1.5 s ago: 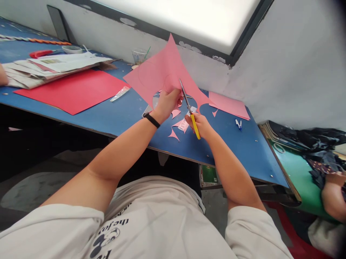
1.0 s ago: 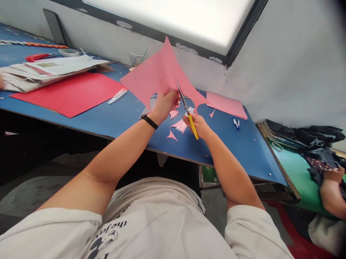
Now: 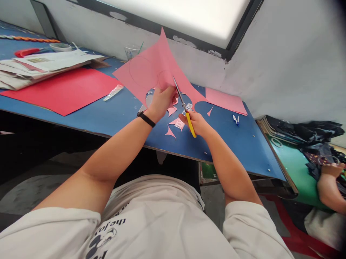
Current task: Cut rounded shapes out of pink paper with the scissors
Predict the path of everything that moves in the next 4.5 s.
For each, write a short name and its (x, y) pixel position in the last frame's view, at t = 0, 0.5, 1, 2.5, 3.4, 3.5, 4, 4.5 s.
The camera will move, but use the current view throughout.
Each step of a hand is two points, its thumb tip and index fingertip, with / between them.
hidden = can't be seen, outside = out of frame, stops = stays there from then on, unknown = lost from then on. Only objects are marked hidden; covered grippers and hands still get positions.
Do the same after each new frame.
right hand: (174, 115)/(188, 121) (173, 116)/(188, 121) (173, 117)/(188, 121) (174, 121)/(188, 120) stops

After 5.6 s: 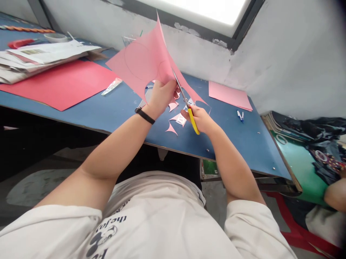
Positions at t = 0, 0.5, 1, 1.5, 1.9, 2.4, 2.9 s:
pink paper sheet with drawn circles: (150, 60) (158, 56) (160, 57) (160, 57) (158, 55) stops
left hand: (177, 85)/(177, 88) (178, 74)/(176, 85) (179, 77)/(178, 88) (179, 76)/(178, 86) (178, 76)/(177, 85) (177, 79)/(176, 86) (178, 79)/(175, 88)
right hand: (175, 112)/(191, 115) (179, 107)/(189, 117) (181, 105)/(187, 117) (181, 104)/(189, 115) stops

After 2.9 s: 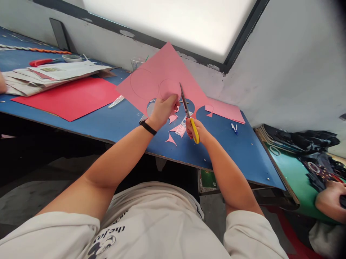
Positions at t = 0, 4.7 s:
right hand: (181, 116)/(189, 128) (174, 125)/(186, 128)

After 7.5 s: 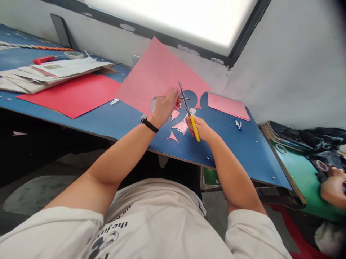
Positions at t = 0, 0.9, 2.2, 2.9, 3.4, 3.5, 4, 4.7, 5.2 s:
right hand: (180, 117)/(190, 125) (183, 114)/(188, 125) (187, 111)/(193, 124) (188, 112)/(193, 124) (189, 112)/(193, 125) (189, 113)/(193, 124) (188, 112)/(193, 123) (187, 112)/(194, 123) (185, 113)/(194, 124)

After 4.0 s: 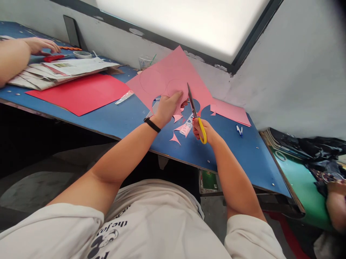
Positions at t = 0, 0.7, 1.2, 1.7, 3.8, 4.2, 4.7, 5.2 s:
pink paper sheet with drawn circles: (171, 79) (170, 79) (171, 80) (170, 80) (186, 80) (195, 78) (198, 80) (194, 81)
left hand: (182, 91)/(181, 99) (184, 94)/(179, 100) (183, 94)/(179, 99) (183, 94)/(177, 100) (175, 92)/(168, 100) (181, 92)/(182, 100) (189, 93)/(196, 106) (192, 98)/(189, 112)

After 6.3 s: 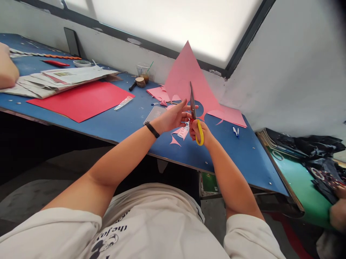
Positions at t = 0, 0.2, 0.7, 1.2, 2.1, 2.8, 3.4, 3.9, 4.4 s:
pink paper sheet with drawn circles: (188, 79) (185, 78) (182, 77) (176, 85) (176, 81) stops
left hand: (188, 96)/(195, 109) (184, 91)/(191, 101) (173, 89)/(176, 100) (177, 91)/(178, 99) (182, 96)/(185, 103) (184, 91)/(183, 104) (183, 91)/(182, 103) (183, 90)/(180, 104) (182, 89)/(179, 105)

